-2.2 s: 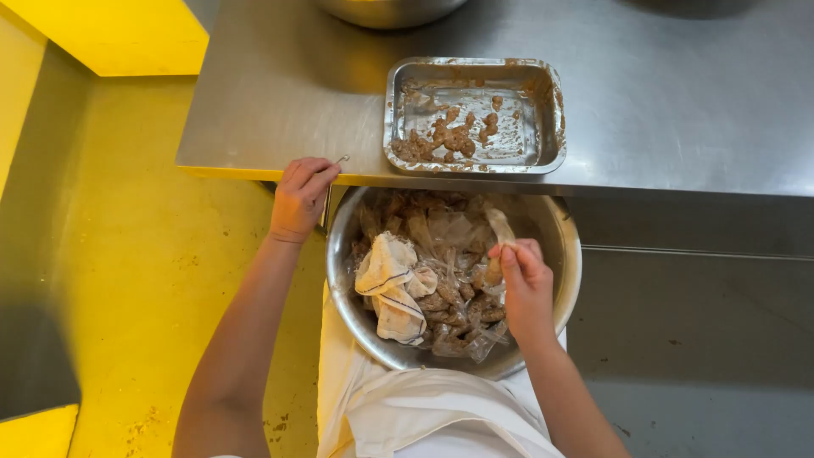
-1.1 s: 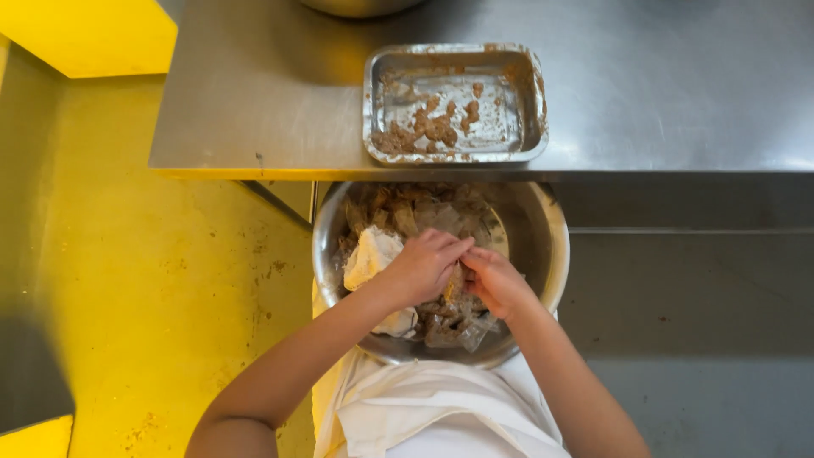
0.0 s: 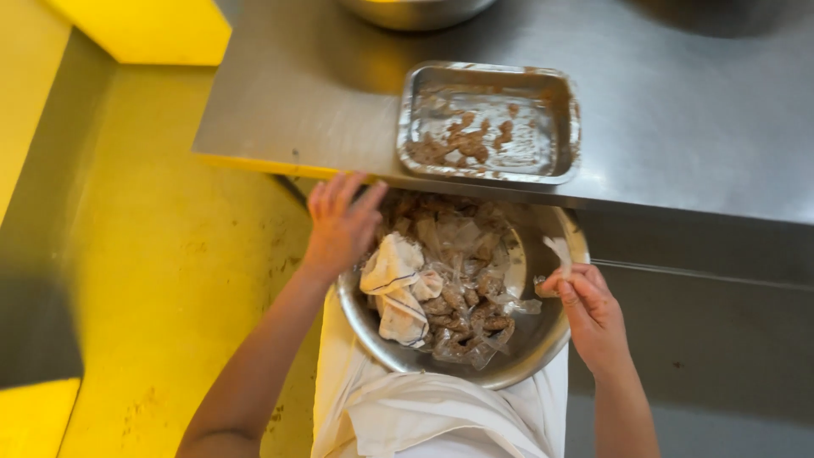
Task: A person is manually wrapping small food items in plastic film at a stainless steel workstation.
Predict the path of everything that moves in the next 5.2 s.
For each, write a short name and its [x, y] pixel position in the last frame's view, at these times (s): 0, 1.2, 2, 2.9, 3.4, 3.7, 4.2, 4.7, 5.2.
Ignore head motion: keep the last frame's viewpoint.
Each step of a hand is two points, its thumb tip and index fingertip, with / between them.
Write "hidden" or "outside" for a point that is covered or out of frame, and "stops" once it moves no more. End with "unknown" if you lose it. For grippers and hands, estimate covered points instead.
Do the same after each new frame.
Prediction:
white cloth with dark stripes: [398, 288] [398, 288] [398, 288] [398, 288] [440, 297] [440, 295] [447, 299] [468, 298] [447, 290]
brown food roll in clear film: [552, 277] [475, 268] [464, 296] [456, 300] [446, 298] [450, 312] [443, 312] [456, 273] [478, 289]
left hand: [378, 214]/[386, 184] [478, 272]/[480, 293] [460, 295]/[463, 293] [452, 306]/[456, 309] [451, 305]/[450, 280] [446, 313]/[447, 315] [435, 295]/[443, 306] [429, 254]/[427, 224] [467, 305]/[480, 286]
right hand: [562, 282]/[545, 292] [469, 256]/[470, 254] [473, 298]/[467, 291] [452, 311]/[442, 311] [453, 296]/[453, 315] [460, 302]/[452, 312] [444, 316]/[444, 327] [469, 299]/[459, 306] [485, 298]/[488, 279]

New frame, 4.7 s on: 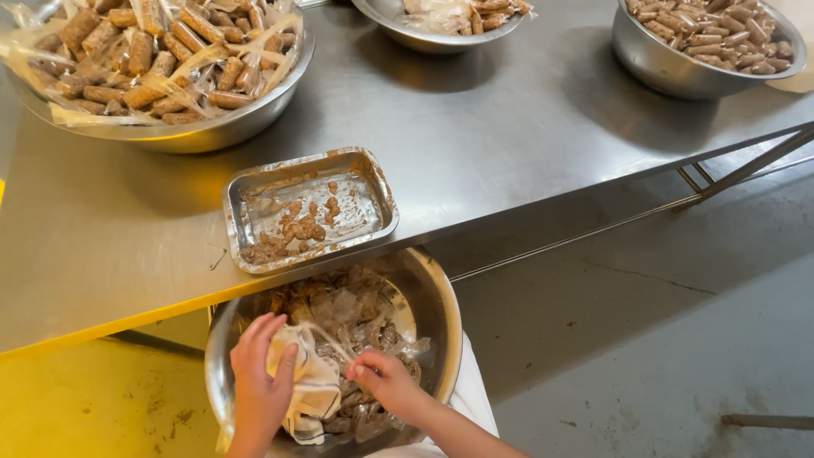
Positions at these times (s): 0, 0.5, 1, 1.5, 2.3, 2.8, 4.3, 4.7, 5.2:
white cloth with dark stripes: [303, 379] [279, 364] stops
brown food roll in clear film: [333, 349] [364, 351] hidden hidden hidden hidden hidden hidden hidden
brown food roll in clear film: hidden hidden hidden [382, 344] [358, 352] [356, 331] [356, 339] [361, 341] [371, 348]
left hand: [294, 345]/[284, 317] [354, 373]/[362, 349] [336, 305]/[342, 300] [379, 324]/[381, 325] [348, 338]/[354, 329] [356, 330]/[370, 338] [239, 286]/[236, 282] [355, 327]/[354, 325] [207, 253]/[215, 249]
right hand: [355, 367]/[349, 378] [376, 356]/[373, 338] [414, 362]/[411, 356] [402, 310]/[382, 306] [355, 358]/[346, 344] [361, 352]/[339, 349] [369, 330]/[362, 332] [375, 310]/[368, 312] [374, 323]/[367, 336]

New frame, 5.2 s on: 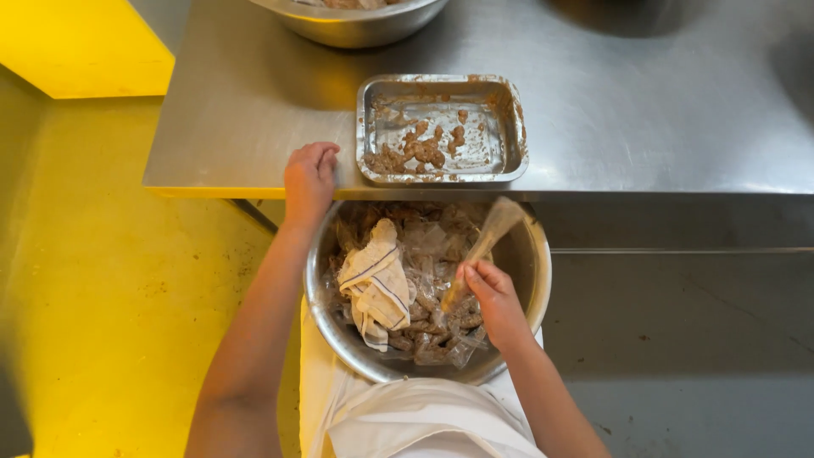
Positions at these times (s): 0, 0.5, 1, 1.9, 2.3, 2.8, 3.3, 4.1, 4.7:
white cloth with dark stripes: [376, 282] [376, 282] [376, 282] [376, 282] [376, 282] [376, 282] [376, 282] [381, 296] [397, 297]
brown food roll in clear film: [458, 289] [467, 293] [476, 298] [437, 270] [427, 334] [444, 300] [434, 318] [434, 321] [375, 272]
left hand: [330, 152]/[337, 151] [441, 305]/[451, 275] [436, 281]/[431, 277] [438, 288]/[450, 306] [434, 286]/[436, 303] [441, 306]/[442, 294] [433, 317]/[431, 309] [382, 268]/[381, 263] [380, 277]/[379, 281]
right hand: [468, 266]/[458, 277] [445, 298]/[445, 307] [486, 305]/[472, 304] [464, 255]/[456, 259] [439, 313]/[440, 317] [448, 299]/[446, 295] [436, 314]/[441, 302] [435, 308]/[423, 312] [401, 306]/[394, 307]

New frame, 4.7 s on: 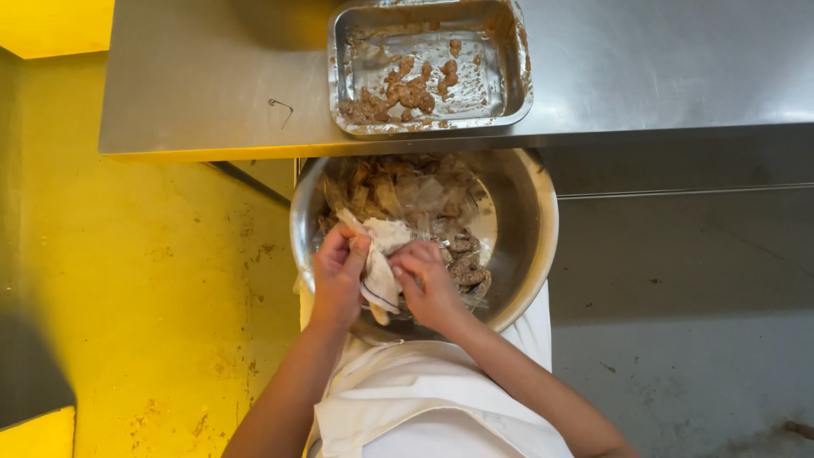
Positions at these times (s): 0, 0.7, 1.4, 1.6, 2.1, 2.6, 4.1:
white cloth with dark stripes: [382, 265] [351, 244] stops
brown food roll in clear film: hidden hidden [438, 279] [446, 277] [453, 287] [483, 284] [427, 278]
left hand: [367, 240]/[366, 244] [380, 145]/[385, 106] [419, 192]/[430, 220] [380, 173]/[392, 161] [446, 269]/[463, 242] [468, 279]/[465, 272] [300, 120]/[288, 96]
right hand: [392, 269]/[386, 271] [443, 232]/[442, 232] [436, 254]/[428, 262] [445, 252]/[437, 266] [448, 255]/[436, 259] [489, 281]/[491, 297] [444, 259]/[439, 264]

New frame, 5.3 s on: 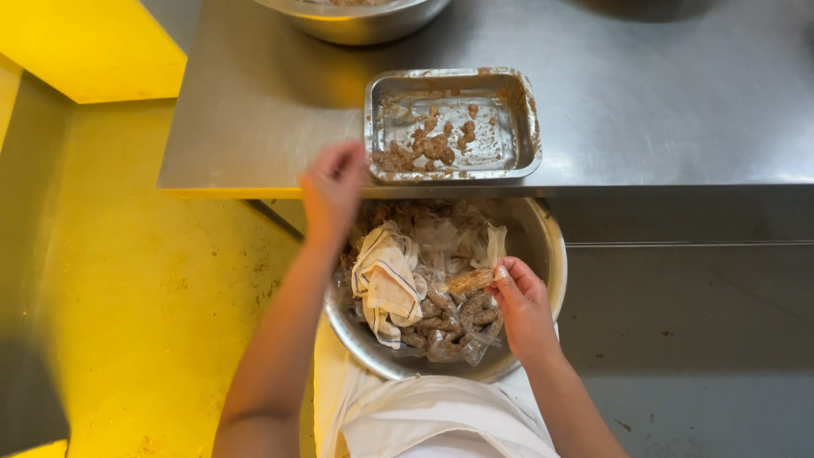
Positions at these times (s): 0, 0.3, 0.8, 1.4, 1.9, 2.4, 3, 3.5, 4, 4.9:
white cloth with dark stripes: [388, 280] [388, 280] [388, 280] [388, 280] [397, 279] [398, 285] [372, 271] stops
brown food roll in clear film: [472, 280] [464, 286] [455, 298] [442, 311] [440, 320] [412, 313] hidden hidden hidden hidden
brown food roll in clear film: hidden hidden hidden hidden hidden hidden hidden [488, 266] [481, 286] [445, 292]
left hand: [365, 158]/[368, 152] [397, 209]/[399, 194] [449, 303]/[448, 303] [435, 305]/[440, 302] [394, 277]/[393, 266] [369, 269]/[376, 269] [414, 137]/[389, 91] [489, 291]/[478, 251] [489, 282]/[492, 269] [339, 163]/[318, 129]
right hand: [502, 269]/[495, 269] [486, 276]/[479, 278] [459, 298]/[464, 282] [445, 307]/[441, 309] [443, 300]/[432, 304] [404, 319]/[400, 326] [479, 326]/[466, 308] [479, 276]/[474, 281] [460, 280]/[446, 282] [454, 305]/[444, 316]

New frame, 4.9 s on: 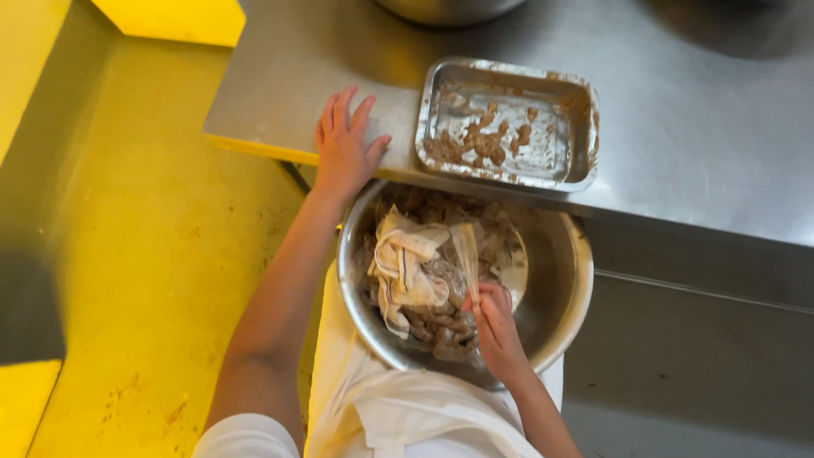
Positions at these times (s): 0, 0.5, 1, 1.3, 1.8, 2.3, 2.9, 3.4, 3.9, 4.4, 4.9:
white cloth with dark stripes: [408, 268] [408, 268] [408, 268] [408, 268] [408, 268] [408, 268] [408, 268] [408, 268] [408, 268] [408, 268] [442, 279]
brown food roll in clear film: [471, 290] [478, 265] [503, 288] [506, 294] [488, 289] [503, 312] [479, 270] [482, 287] [472, 306] [464, 307] [475, 294]
left hand: [386, 139]/[371, 101] [431, 214]/[446, 208] [512, 262]/[508, 263] [509, 278]/[511, 277] [487, 252]/[492, 244] [472, 302]/[476, 293] [483, 269]/[482, 268] [480, 272]/[485, 285] [467, 310]/[468, 308] [461, 304]/[461, 300] [434, 246]/[436, 241]
right hand: [479, 304]/[465, 313] [508, 258]/[502, 251] [527, 256]/[517, 256] [526, 255]/[516, 266] [496, 271]/[484, 288] [509, 311]/[504, 327] [483, 282]/[487, 291] [477, 288]/[479, 284] [477, 304]/[475, 293] [474, 305]/[466, 297] [479, 278]/[469, 276]

